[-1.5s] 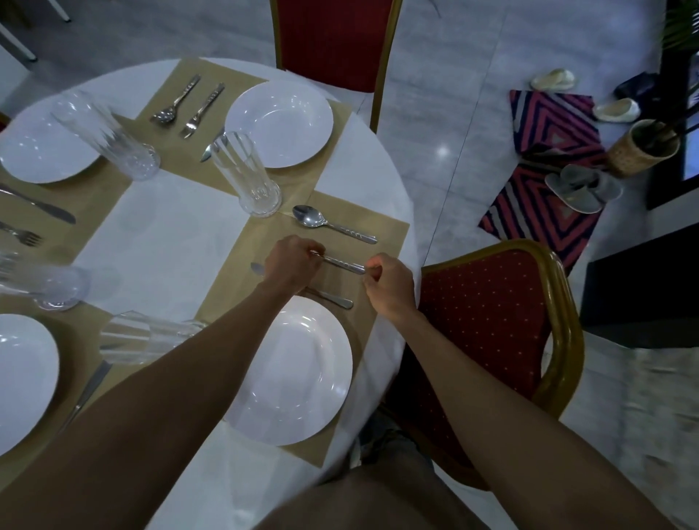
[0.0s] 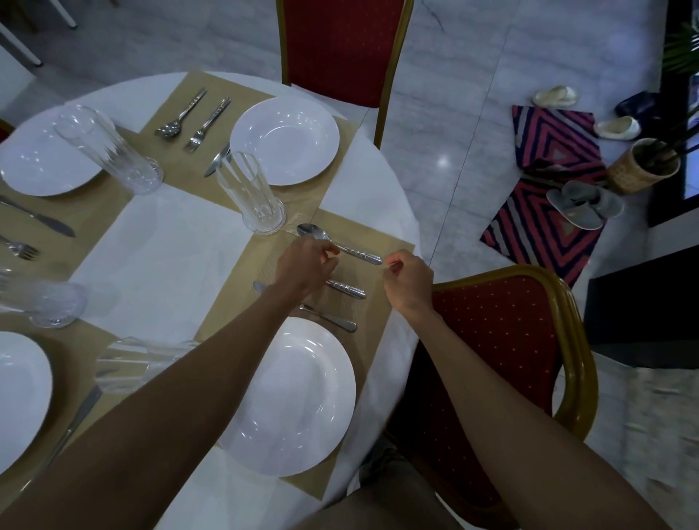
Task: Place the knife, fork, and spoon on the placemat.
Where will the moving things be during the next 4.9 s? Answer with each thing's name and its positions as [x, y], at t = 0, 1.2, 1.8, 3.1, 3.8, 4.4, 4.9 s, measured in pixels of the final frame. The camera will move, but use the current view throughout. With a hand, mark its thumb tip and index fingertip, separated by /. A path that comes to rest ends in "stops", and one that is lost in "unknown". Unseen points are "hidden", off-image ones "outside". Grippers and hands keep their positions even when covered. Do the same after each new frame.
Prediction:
silver fork: [336, 286] [336, 286] [336, 286] [329, 280] [329, 280] [322, 278] [322, 278]
left hand: [338, 258]/[339, 250] [337, 248]/[340, 243] [335, 247]/[338, 237] [315, 273]/[318, 267] [304, 284]/[307, 273] [240, 387]/[244, 378] outside
right hand: [391, 270]/[385, 263] [384, 266]/[377, 262] [383, 268]/[377, 263] [364, 296]/[362, 289] [367, 303]/[365, 297] [286, 358]/[280, 355] [179, 495]/[181, 489]

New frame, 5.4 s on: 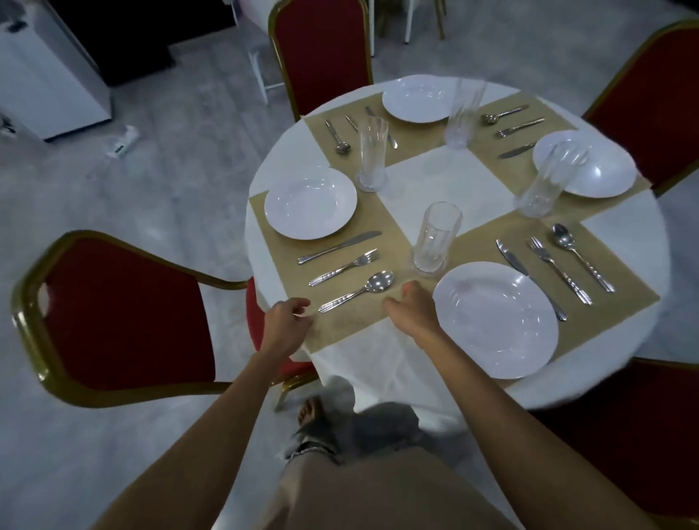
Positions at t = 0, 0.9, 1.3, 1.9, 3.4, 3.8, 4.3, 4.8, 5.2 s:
left hand: [310, 315]/[309, 302] [324, 316]/[326, 308] [327, 319]/[329, 310] [293, 283]/[294, 278] [311, 286]/[311, 282] [299, 262]/[300, 255] [303, 271]/[302, 265] stops
right hand: [386, 301]/[398, 298] [387, 292]/[385, 294] [390, 300]/[385, 297] [366, 252]/[361, 251] [338, 277]/[332, 268] [335, 251]/[334, 242] [338, 257]/[335, 254] stops

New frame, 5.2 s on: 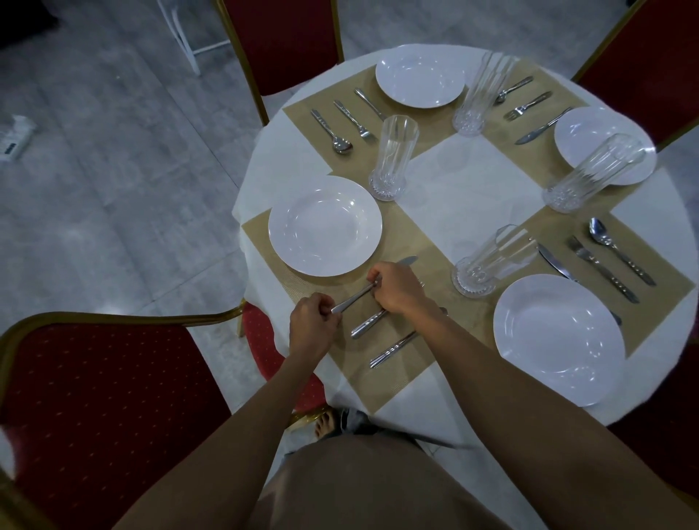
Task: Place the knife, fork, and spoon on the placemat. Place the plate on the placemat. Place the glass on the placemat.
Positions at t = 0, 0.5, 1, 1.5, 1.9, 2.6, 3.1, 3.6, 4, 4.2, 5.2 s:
left hand: [339, 315]/[333, 305] [286, 261]/[281, 265] [282, 260]/[271, 250] [283, 257]/[270, 246] [278, 263]/[261, 250] [72, 332]/[104, 310] [65, 255]/[89, 247] [122, 191]/[142, 191] [151, 137]/[170, 138] [169, 128]/[191, 128] [370, 131]/[384, 138]
right hand: [377, 287]/[370, 280] [378, 234]/[385, 236] [365, 241]/[366, 234] [367, 242]/[370, 237] [373, 235]/[390, 232] [150, 325]/[155, 324] [110, 267]/[125, 271] [159, 201]/[157, 205] [162, 165]/[161, 166] [170, 152]/[174, 153] [389, 172]/[398, 174]

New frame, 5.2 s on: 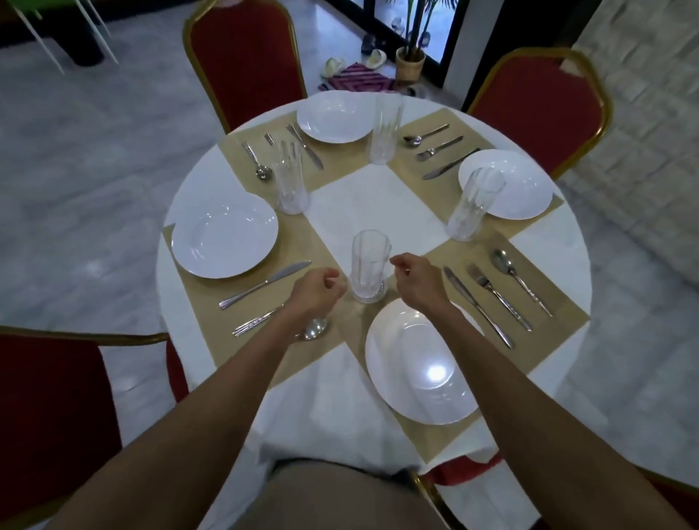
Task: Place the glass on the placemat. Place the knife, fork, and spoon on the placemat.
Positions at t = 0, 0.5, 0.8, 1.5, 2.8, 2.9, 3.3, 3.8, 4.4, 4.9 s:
silver spoon: [309, 331] [309, 331] [309, 331] [309, 331] [309, 331] [309, 331] [309, 331] [281, 342] [281, 344] [265, 353]
left hand: [344, 283]/[338, 273] [351, 290]/[353, 269] [356, 290]/[354, 269] [352, 288]/[350, 271] [346, 287]/[340, 267] [337, 286]/[332, 268] [255, 324]/[260, 317] [245, 369]/[244, 358] [241, 371]/[243, 363] [229, 333]/[228, 324]
right hand: [401, 269]/[392, 262] [383, 283]/[382, 283] [381, 281]/[381, 281] [375, 280]/[378, 281] [394, 280]/[389, 278] [400, 280]/[396, 273] [335, 312]/[334, 309] [316, 320]/[324, 323] [316, 326]/[324, 326] [284, 310]/[287, 296]

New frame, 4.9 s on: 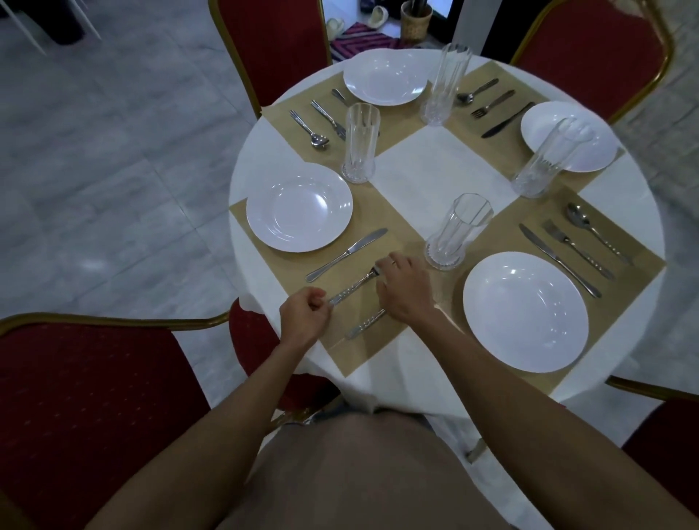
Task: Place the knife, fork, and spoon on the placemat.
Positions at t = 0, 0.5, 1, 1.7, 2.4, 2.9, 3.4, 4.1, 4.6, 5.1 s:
silver spoon: [374, 319] [374, 319] [374, 319] [384, 310] [383, 309] [375, 311] stops
left hand: [331, 304]/[326, 296] [336, 309]/[335, 303] [336, 309]/[335, 304] [349, 339]/[346, 333] [347, 337]/[345, 333] [320, 297]/[319, 291] [338, 308]/[335, 303] [333, 307]/[333, 304] [306, 282]/[303, 278] [307, 281]/[308, 277]
right hand: [383, 277]/[379, 264] [377, 292]/[375, 271] [376, 291]/[374, 272] [415, 293]/[421, 286] [410, 287]/[417, 282] [371, 272]/[366, 259] [388, 272]/[381, 270] [385, 279]/[373, 279] [369, 260]/[359, 247] [359, 270]/[347, 249]

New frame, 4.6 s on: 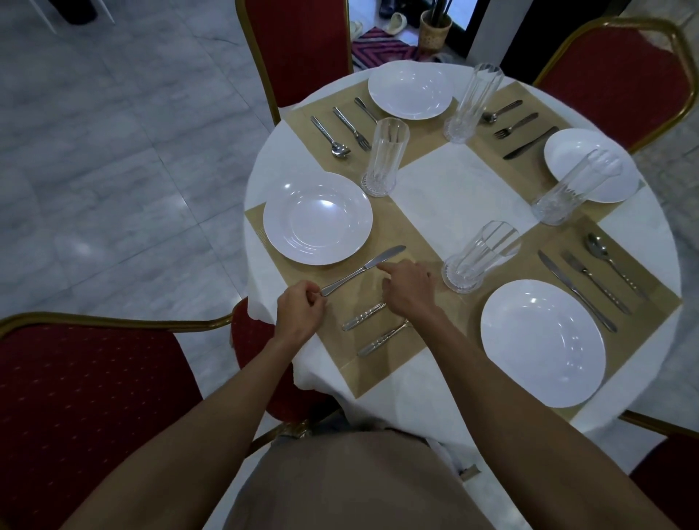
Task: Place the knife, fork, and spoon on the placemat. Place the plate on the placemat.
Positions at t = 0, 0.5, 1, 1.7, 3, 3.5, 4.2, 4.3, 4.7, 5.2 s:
left hand: [322, 297]/[319, 292] [322, 295]/[324, 291] [325, 300]/[328, 295] [332, 300]/[324, 293] [294, 270]/[269, 264] [229, 320]/[235, 314] [44, 330]/[64, 317] [56, 310]/[77, 295] [61, 213]/[85, 206] [135, 155]/[155, 156]
right hand: [389, 279]/[378, 264] [377, 288]/[365, 265] [375, 294]/[366, 274] [377, 282]/[369, 259] [377, 246]/[378, 254] [282, 303]/[278, 304] [86, 320]/[86, 324] [104, 308]/[102, 310] [121, 228]/[113, 226] [173, 166]/[185, 168]

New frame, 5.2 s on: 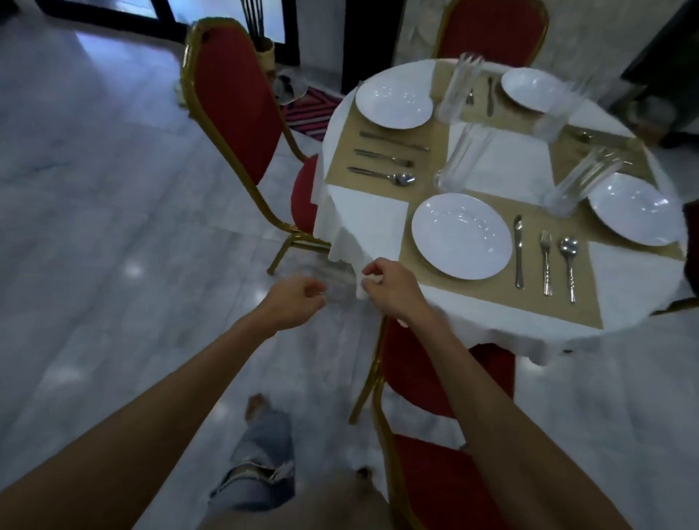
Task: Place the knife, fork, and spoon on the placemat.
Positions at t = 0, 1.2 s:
left hand: [323, 295]/[324, 284] [342, 163]/[346, 160]
right hand: [366, 276]/[364, 272] [406, 169]/[418, 173]

